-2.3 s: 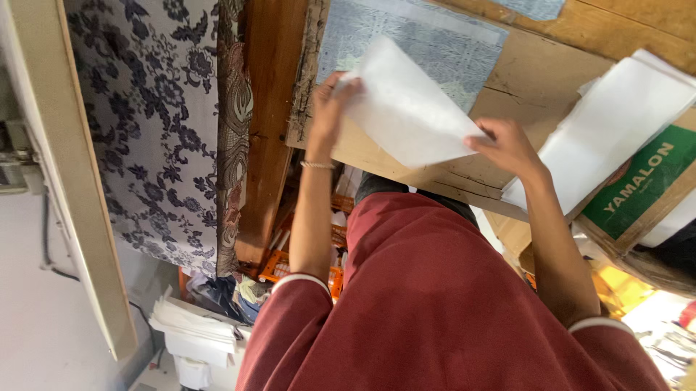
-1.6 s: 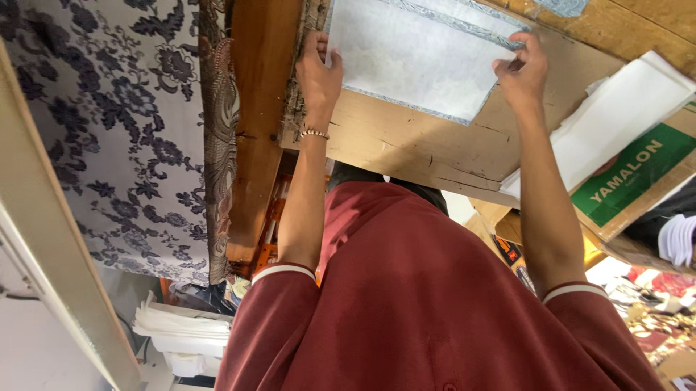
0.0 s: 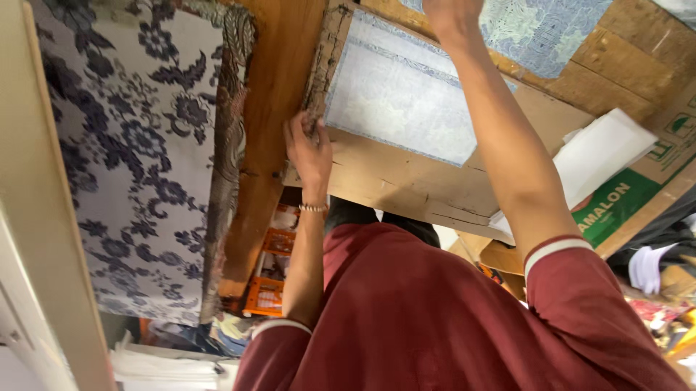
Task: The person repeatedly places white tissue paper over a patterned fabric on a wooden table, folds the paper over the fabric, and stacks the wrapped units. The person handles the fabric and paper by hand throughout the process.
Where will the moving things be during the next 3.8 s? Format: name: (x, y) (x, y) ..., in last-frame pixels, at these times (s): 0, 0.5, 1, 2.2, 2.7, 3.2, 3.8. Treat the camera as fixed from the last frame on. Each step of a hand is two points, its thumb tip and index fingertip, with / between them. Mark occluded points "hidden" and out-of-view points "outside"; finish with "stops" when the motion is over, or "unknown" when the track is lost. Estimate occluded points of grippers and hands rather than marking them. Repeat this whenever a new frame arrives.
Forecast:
blue patterned fabric piece: (533, 27) (526, 16) (518, 4) outside (541, 55) (625, 167) (430, 175)
left hand: (320, 121)/(307, 113) (328, 115)/(317, 106) outside outside (546, 2)/(526, 7) (574, 213)/(637, 202) (359, 171)/(357, 162)

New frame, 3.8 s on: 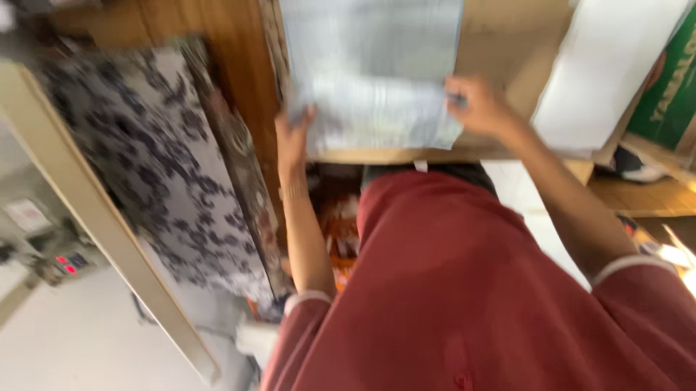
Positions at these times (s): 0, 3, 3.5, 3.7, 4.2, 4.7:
blue patterned fabric piece: (375, 92) (364, 55) (364, 55) (364, 55) (364, 55) hidden
white tissue sheet: (604, 71) (595, 95) (529, 124) (419, 130) (333, 125) (365, 81)
left hand: (314, 113)/(315, 107) (673, 68)/(650, 42) (585, 153)/(614, 132) (422, 111)/(424, 109) (270, 113)/(281, 109) (280, 66)/(275, 67)
right hand: (444, 103)/(447, 92) (674, 75)/(693, 64) (553, 137)/(557, 119) (509, 134)/(501, 125) (374, 141)/(369, 129) (421, 62)/(424, 48)

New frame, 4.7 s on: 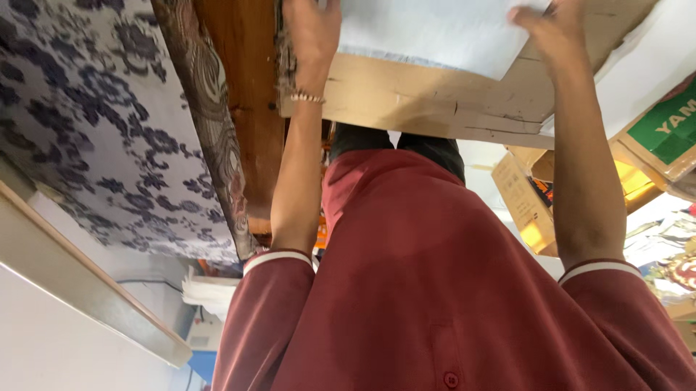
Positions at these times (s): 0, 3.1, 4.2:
white tissue sheet: (430, 27) (417, 15) (417, 15)
left hand: outside outside (466, 177)/(469, 154)

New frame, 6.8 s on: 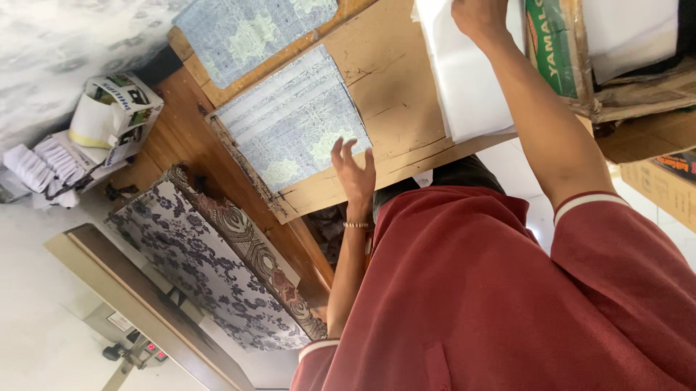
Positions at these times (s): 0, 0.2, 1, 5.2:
white tissue sheet: hidden (473, 67) (399, 117) (265, 166)
blue patterned fabric piece: (256, 30) (256, 30) hidden (321, 81)
left hand: (369, 149)/(355, 141) (393, 120)/(380, 109) (352, 142)/(351, 126) (293, 132)/(295, 129)

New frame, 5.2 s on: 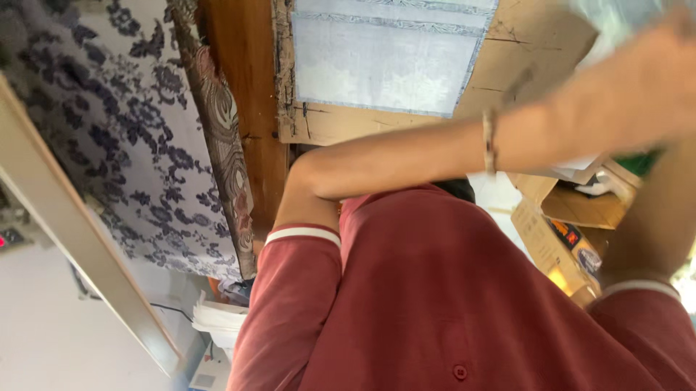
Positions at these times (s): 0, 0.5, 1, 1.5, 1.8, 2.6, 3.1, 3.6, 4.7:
blue patterned fabric piece: (625, 20) (482, 130) (374, 150) (366, 97) (370, 81) (374, 61) (405, 31) stops
white tissue sheet: hidden (596, 84) (596, 84) (596, 84) (596, 84) (596, 84) (596, 84) (613, 60) (567, 124)
left hand: (680, 87)/(677, 83) (502, 171)/(514, 153) (297, 139)/(305, 140) (295, 84)/(293, 77) (293, 69)/(289, 59) (294, 43)/(282, 36) (370, 115)/(357, 105) (439, 124)/(430, 117) (580, 181)/(581, 171)
right hand: (595, 62)/(612, 19) (504, 173)/(511, 166) (453, 162)/(456, 153) (445, 104)/(450, 93) (452, 83)/(460, 74) (468, 44)/(480, 26) (622, 15)/outside outside/(678, 3) (580, 148)/(593, 121)

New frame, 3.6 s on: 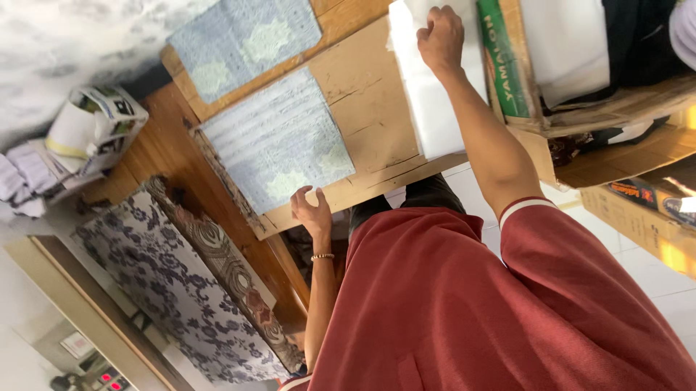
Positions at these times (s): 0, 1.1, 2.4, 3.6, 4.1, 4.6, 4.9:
white tissue sheet: (437, 78) (335, 161) (295, 180) (295, 173) stops
blue patterned fabric piece: (245, 43) (245, 43) (245, 43) (245, 43) (238, 59) (230, 75) (218, 77)
left hand: (319, 189)/(310, 187) (311, 200)/(315, 192) (245, 194)/(239, 197) (212, 212)/(211, 212) (211, 208)/(209, 207) (189, 86)/(188, 88) (226, 72)/(220, 63)
right hand: (426, 29)/(433, 29) (403, 160)/(395, 138) (330, 143)/(325, 137) unknown

